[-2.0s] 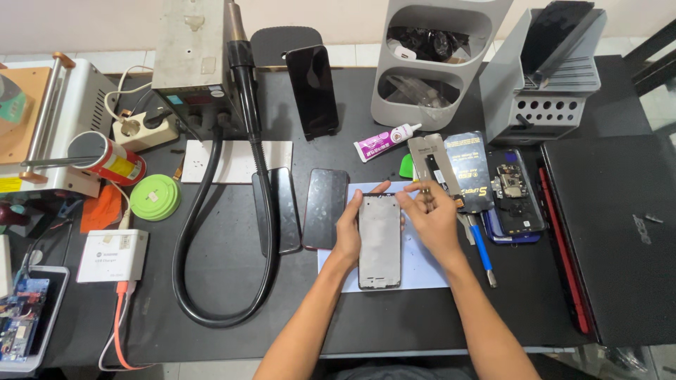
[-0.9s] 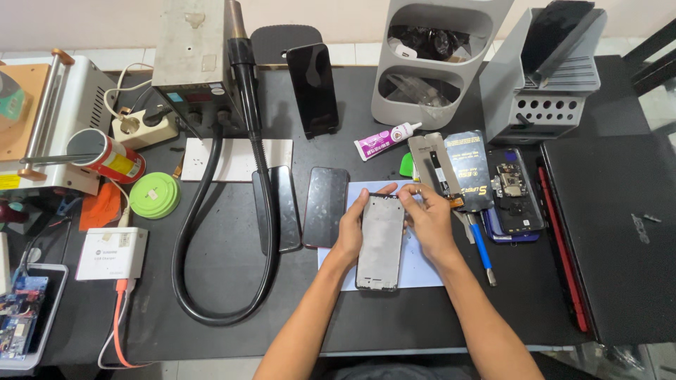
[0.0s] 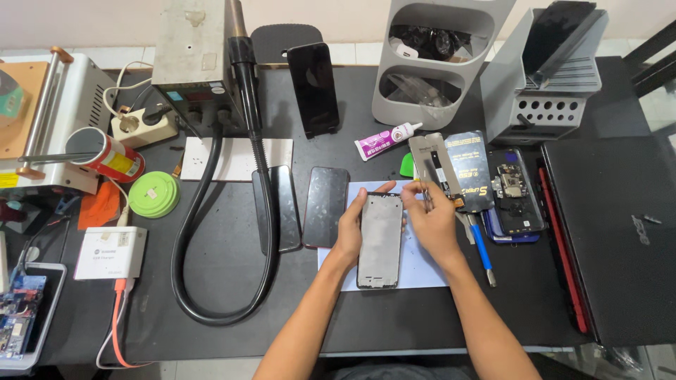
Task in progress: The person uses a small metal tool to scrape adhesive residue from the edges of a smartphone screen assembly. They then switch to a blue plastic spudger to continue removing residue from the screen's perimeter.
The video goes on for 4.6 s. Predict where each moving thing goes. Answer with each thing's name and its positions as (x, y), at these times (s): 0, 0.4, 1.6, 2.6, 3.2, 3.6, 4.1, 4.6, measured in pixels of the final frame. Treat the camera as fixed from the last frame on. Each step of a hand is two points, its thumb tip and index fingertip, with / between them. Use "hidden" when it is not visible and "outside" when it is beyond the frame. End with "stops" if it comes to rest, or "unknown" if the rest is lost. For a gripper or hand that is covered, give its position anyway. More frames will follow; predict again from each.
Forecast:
curved metal tweezers: (427, 194) (424, 192) (404, 213) (402, 214) (400, 214) (401, 214) (412, 214) (416, 196)
left hand: (363, 189)/(395, 185) (364, 190)/(397, 187) (350, 192)/(384, 185) (349, 198)/(380, 188) (348, 197)/(381, 186) (348, 197)/(381, 188) (353, 194)/(386, 187) (364, 192)/(398, 191)
right hand: (406, 194)/(405, 194) (410, 188)/(405, 198) (391, 203)/(398, 201) (392, 202)/(396, 204) (387, 203)/(393, 204) (390, 203)/(395, 203) (399, 198)/(404, 202) (402, 198)/(402, 197)

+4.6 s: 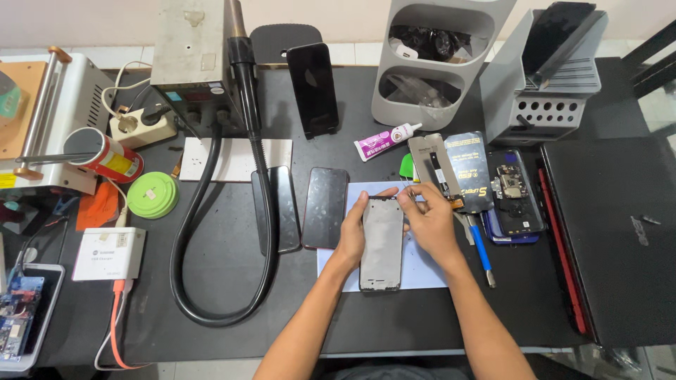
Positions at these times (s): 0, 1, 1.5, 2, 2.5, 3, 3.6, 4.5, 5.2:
grey smartphone frame with black edges: (382, 244) (380, 243) (379, 241) (376, 231) stops
curved metal tweezers: (415, 196) (419, 200) (430, 180) (430, 177) (399, 213) (398, 213) (398, 214) (397, 216) (399, 220)
left hand: (363, 192)/(398, 191) (365, 190)/(398, 188) (357, 188)/(390, 183) (344, 189)/(378, 179) (344, 195)/(376, 181) stops
right hand: (402, 198)/(401, 197) (405, 196)/(404, 199) (421, 188)/(416, 202) (409, 198)/(405, 190) (387, 207)/(393, 202) (386, 204)/(393, 203) (387, 203)/(394, 206) (388, 203)/(392, 207) (391, 208)/(394, 210)

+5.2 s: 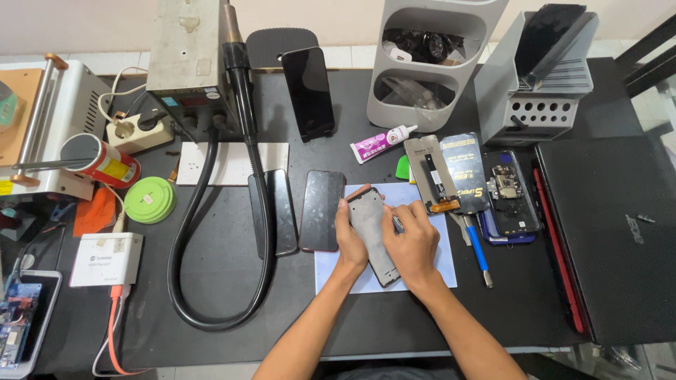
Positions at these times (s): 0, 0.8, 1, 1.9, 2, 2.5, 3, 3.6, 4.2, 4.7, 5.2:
curved metal tweezers: (396, 222) (398, 226) (396, 219) (401, 219) (400, 217) (402, 226) (404, 214) (407, 220) (407, 222) (405, 220) (416, 214)
right hand: (387, 210)/(391, 212) (389, 213)/(393, 217) (387, 209)/(392, 214) (390, 209)/(396, 215) (389, 206)/(396, 212) (390, 214)/(398, 221) (397, 212)/(403, 218) (394, 218)/(403, 225) (393, 219)/(402, 226) (391, 216)/(401, 223) (398, 211)/(403, 208)

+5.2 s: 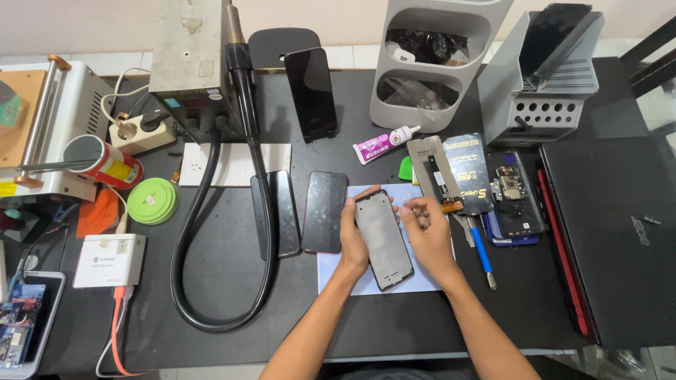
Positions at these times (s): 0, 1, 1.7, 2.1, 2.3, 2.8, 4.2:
curved metal tweezers: (418, 214) (410, 217) (400, 216) (402, 219) (402, 221) (399, 228) (397, 221)
right hand: (401, 211)/(405, 209) (400, 216)/(403, 201) (400, 217)/(399, 206) (397, 216)/(400, 203) (398, 217)/(399, 204) (395, 220)/(392, 206) (393, 215)/(393, 202)

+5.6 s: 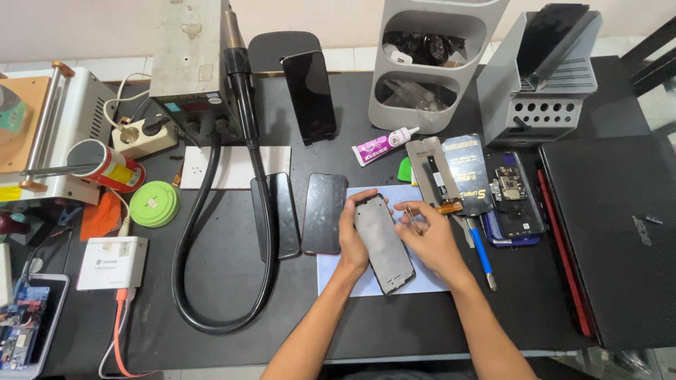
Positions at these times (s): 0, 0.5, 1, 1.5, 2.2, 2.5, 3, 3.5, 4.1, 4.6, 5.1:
curved metal tweezers: (413, 222) (414, 217) (413, 219) (421, 228) (424, 246) (424, 251) (421, 254) (426, 235) (389, 251) hidden hidden
left hand: (348, 203)/(375, 193) (353, 199)/(380, 193) (355, 198)/(383, 195) (353, 198)/(381, 194) (353, 199)/(380, 195) (349, 198)/(375, 193) (346, 196)/(370, 191) (341, 188)/(375, 180) (349, 189)/(387, 186) (354, 192)/(390, 189) (353, 192)/(389, 189)
right hand: (398, 226)/(397, 209) (405, 216)/(408, 205) (404, 218)/(405, 209) (412, 230)/(412, 223) (416, 249)/(416, 240) (415, 252)/(416, 244) (410, 253)/(412, 247) (418, 242)/(420, 225) (379, 239)/(374, 222) (374, 244)/(366, 219) (366, 241)/(360, 217)

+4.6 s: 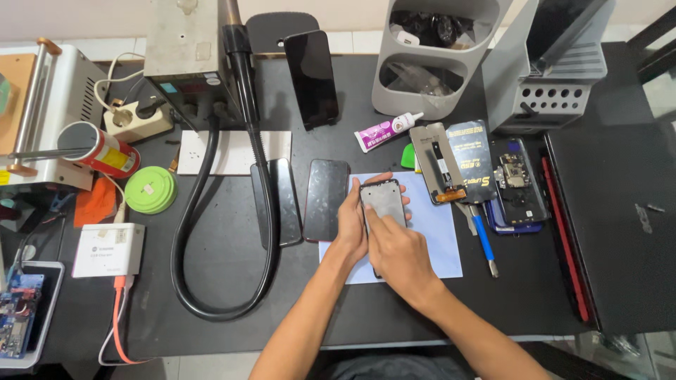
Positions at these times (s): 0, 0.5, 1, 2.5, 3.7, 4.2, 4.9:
grey smartphone frame with black edges: (386, 225) (385, 224) (386, 236) (396, 181) (364, 209) stops
curved metal tweezers: hidden hidden hidden (453, 159) (412, 214) (405, 220) (439, 202)
left hand: (354, 179)/(391, 176) (352, 180)/(388, 177) (365, 179)/(399, 187) (324, 176)/(381, 163) (354, 183)/(375, 171) (355, 185)/(373, 172) (351, 179)/(376, 169)
right hand: (373, 232)/(366, 207) (366, 229)/(360, 205) (383, 203)/(391, 177) (433, 163)/(431, 171) (399, 220)/(399, 212) (393, 221)/(397, 215) (427, 198)/(431, 198)

